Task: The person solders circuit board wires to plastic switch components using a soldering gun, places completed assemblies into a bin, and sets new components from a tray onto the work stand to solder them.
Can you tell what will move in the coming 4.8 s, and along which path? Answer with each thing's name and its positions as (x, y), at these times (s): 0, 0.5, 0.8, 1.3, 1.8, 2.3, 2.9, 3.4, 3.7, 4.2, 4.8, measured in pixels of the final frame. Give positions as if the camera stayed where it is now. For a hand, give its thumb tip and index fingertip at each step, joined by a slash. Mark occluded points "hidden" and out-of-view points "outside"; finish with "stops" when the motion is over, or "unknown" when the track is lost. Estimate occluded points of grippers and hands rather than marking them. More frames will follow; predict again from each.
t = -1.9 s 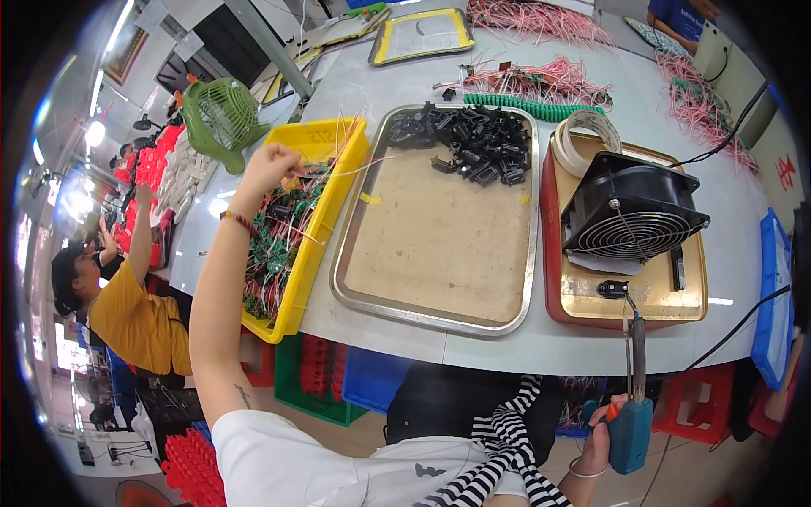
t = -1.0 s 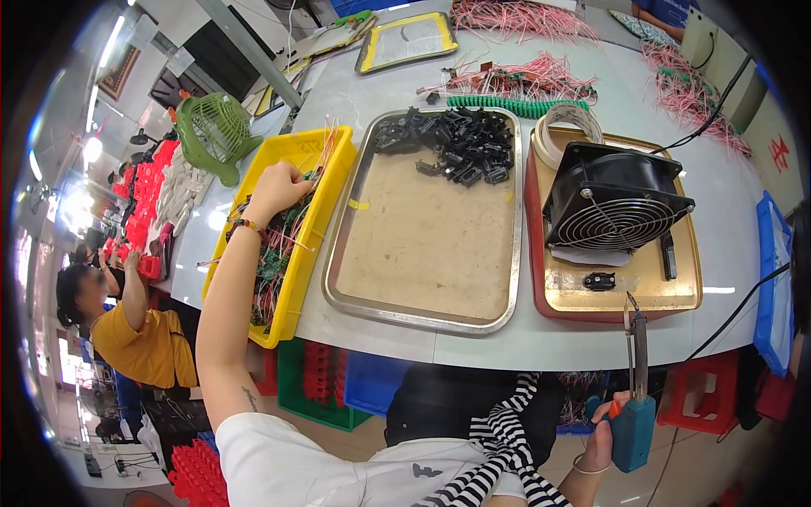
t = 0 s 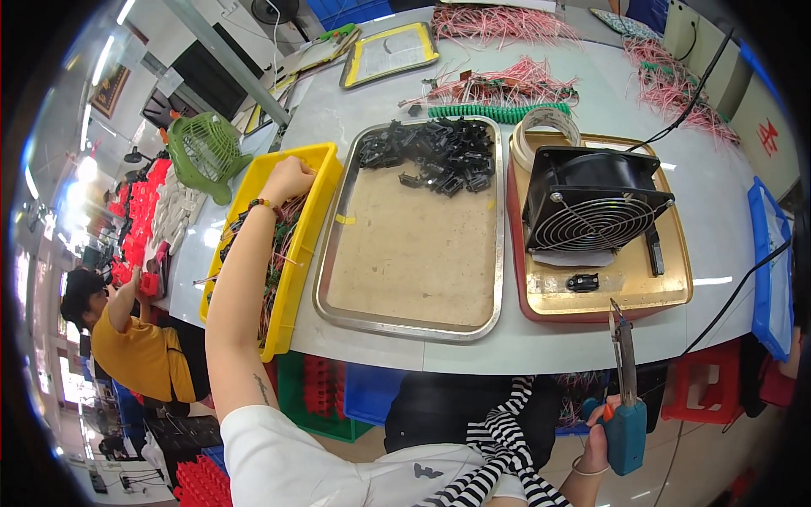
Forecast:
green circuit board with wires: hidden hidden hidden hidden hidden hidden hidden (425, 92) (416, 58) (414, 83) (407, 24)
left hand: (316, 175)/(307, 179) (399, 184)/(393, 176) (403, 183)/(397, 174) (408, 201)/(409, 192) (401, 118)/(400, 114) (406, 117)/(408, 114) (410, 116)/(407, 116) (415, 98)/(414, 99) (388, 52)/(391, 68) (415, 70)/(415, 83) (411, 29)/(421, 36)

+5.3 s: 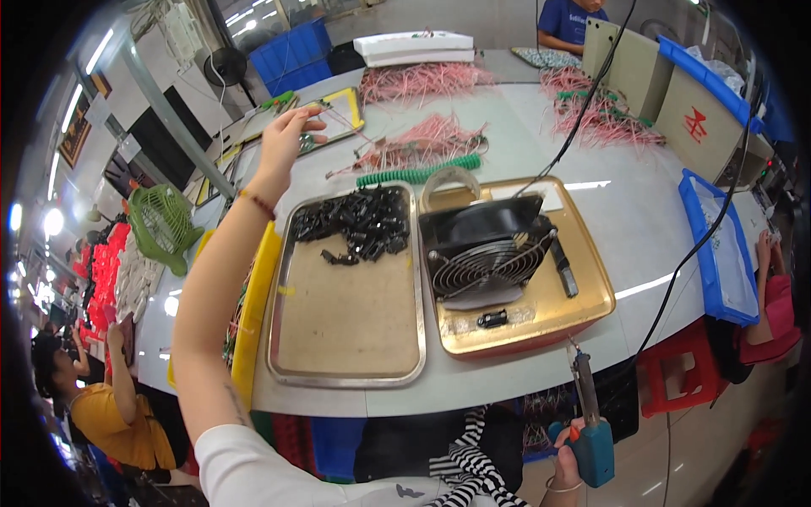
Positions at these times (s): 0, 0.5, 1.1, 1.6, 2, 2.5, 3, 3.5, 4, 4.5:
teal soldering gun: (593, 436) (586, 441) (590, 442) (588, 436) (595, 436) (590, 433) (581, 421) (570, 428) (568, 425) (568, 422)
green circuit board with wires: (308, 137) (391, 337) (395, 340) (447, 323) (474, 329) (456, 337) (467, 342) (467, 342) (469, 344) hidden
left hand: (305, 110)/(321, 111) (366, 351)/(376, 338) (391, 353)/(383, 336) (459, 350)/(456, 346) (487, 350)/(492, 358) (462, 348)/(471, 348) (471, 320)/(469, 316) stops
right hand: (559, 448)/(582, 419) (557, 452)/(569, 424) (559, 451)/(570, 426) (556, 446)/(568, 421) (561, 446)/(576, 420) (552, 444)/(567, 416) (544, 434)/(559, 412) (536, 438)/(542, 426) stops

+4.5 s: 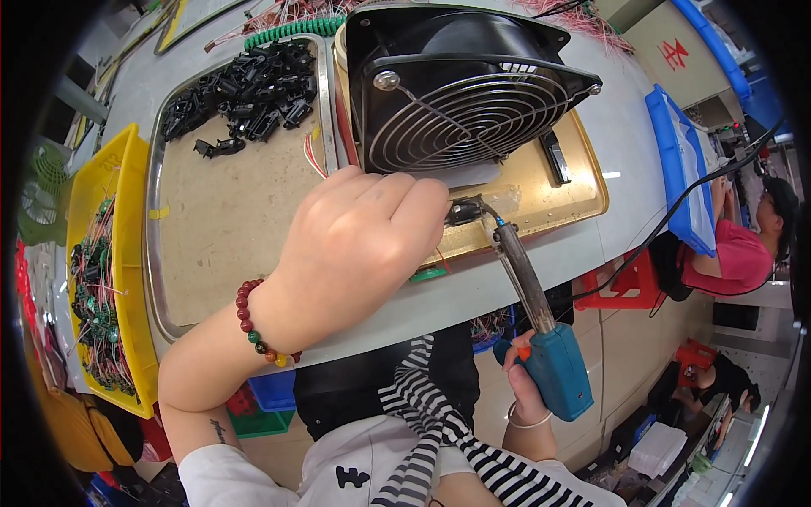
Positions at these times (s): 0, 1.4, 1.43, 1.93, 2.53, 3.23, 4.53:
teal soldering gun: (550, 345) (562, 349) (562, 349) (570, 351) (548, 351) (544, 350) (564, 350)
green circuit board with wires: hidden (426, 256) (425, 256) (404, 191) (391, 188) stops
right hand: (509, 361)/(515, 355) (516, 373)/(535, 333) (516, 372)/(535, 333) (524, 377)/(539, 335) (507, 366)/(522, 347) (506, 367)/(523, 342) (521, 365)/(528, 346)

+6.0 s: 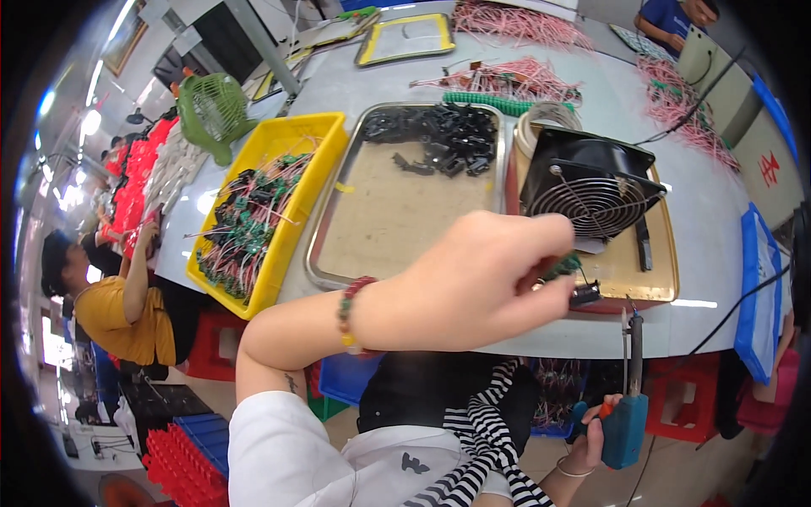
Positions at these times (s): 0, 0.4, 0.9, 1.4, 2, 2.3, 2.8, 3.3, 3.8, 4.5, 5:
teal soldering gun: (627, 411) (619, 405) (619, 404) (617, 411) (617, 411) (619, 412) (615, 413) (624, 420) (621, 420) (621, 427) (628, 417)
black plastic switch: (584, 294) (343, 90) (287, 155) stops
black plastic switch: (422, 169) (422, 169) (422, 169) (422, 169) (422, 169) (422, 169) (422, 169) (422, 169) (425, 185) (579, 268) (580, 264)
black plastic switch: (402, 162) (402, 162) (402, 162) (400, 164) (397, 192) (417, 195) (541, 261) stops
green circuit board with wires: (561, 266) (290, 90) (294, 170) (288, 170) (288, 170) (288, 170) hidden hidden hidden hidden hidden
left hand: (558, 284)/(532, 266) (292, 95)/(300, 89) (276, 168)/(268, 168) (399, 167)/(398, 158) (400, 191)/(397, 179) (412, 205)/(411, 193) (523, 271)/(530, 258) (450, 182)/(445, 169) (421, 199)/(415, 190) (556, 274)/(567, 267) (560, 275)/(565, 269)
right hand: (592, 422)/(620, 395) (587, 416)/(613, 391) (586, 410)/(609, 394) (582, 418)/(604, 392) (588, 416)/(603, 393) (590, 416)/(604, 391) (588, 413)/(597, 394) (593, 421)/(607, 400) (586, 422)/(610, 400) (590, 426)/(605, 408) (594, 421)/(609, 400)

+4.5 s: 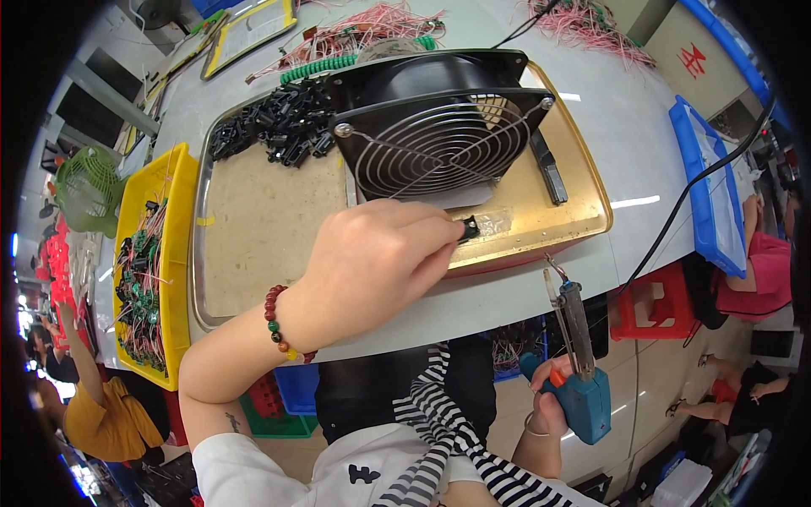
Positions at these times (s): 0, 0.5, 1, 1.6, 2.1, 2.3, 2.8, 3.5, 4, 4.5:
teal soldering gun: (583, 384) (588, 373) (600, 367) (604, 358) (615, 363) (616, 365) (613, 361) (616, 366) (614, 355) (615, 346)
green circuit board with wires: hidden hidden hidden hidden hidden hidden (256, 45) (172, 53) (206, 225) (386, 246)
left hand: (439, 245)/(449, 233) (442, 246)/(447, 236) (277, 178)/(281, 179) (375, 261)/(364, 248) (286, 81)/(287, 83) (282, 74)/(284, 77) (266, 42)/(272, 45) (144, 67)/(187, 66) (212, 224)/(239, 221) (406, 272)/(418, 268)
right hand: (545, 393)/(559, 366) (548, 387)/(561, 356) (559, 378)/(582, 346) (566, 373)/(588, 337) (596, 370)/(590, 348) (585, 378)/(587, 351) (564, 378)/(593, 344) (573, 379)/(604, 352) (573, 375)/(601, 347) (566, 379)/(586, 349)

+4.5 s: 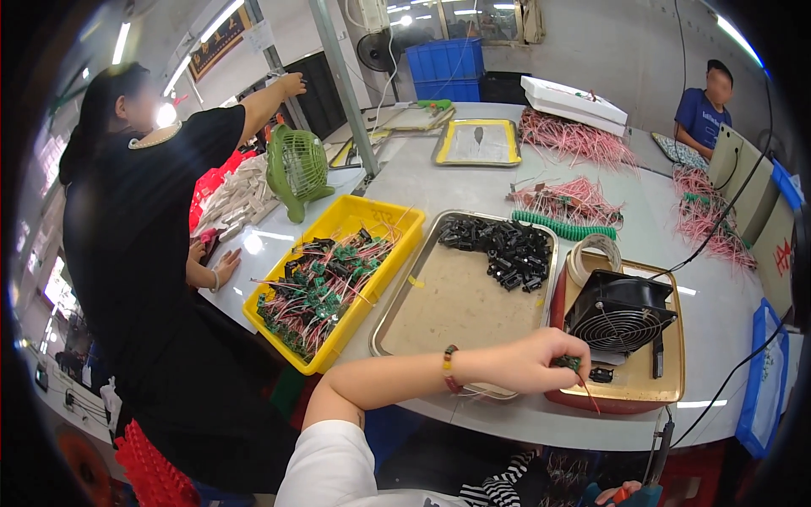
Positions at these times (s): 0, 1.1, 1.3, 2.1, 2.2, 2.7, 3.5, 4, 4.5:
teal soldering gun: (650, 488) (590, 491) (585, 489) (585, 490) (582, 488) (589, 490) (598, 492) (594, 491) (585, 486)
green circuit board with wires: (568, 364) (548, 350) (549, 351) (550, 356) (546, 356) (551, 356) (550, 350) (569, 335) (566, 329)
left hand: (574, 381)/(576, 383) (559, 357)/(561, 349) (560, 355)/(561, 349) (558, 357)/(560, 351) (557, 357)/(559, 351) (559, 357)/(562, 350) (559, 362)/(564, 353) (551, 360)/(556, 352) (551, 357)/(555, 350)
right hand: (605, 506)/(629, 487) (558, 491)/(571, 485) (553, 490)/(569, 483) (547, 492)/(561, 486) (547, 491)/(560, 484) (550, 492)/(567, 480) (559, 496)/(579, 479) (555, 493)/(578, 476) (552, 490)/(570, 480)

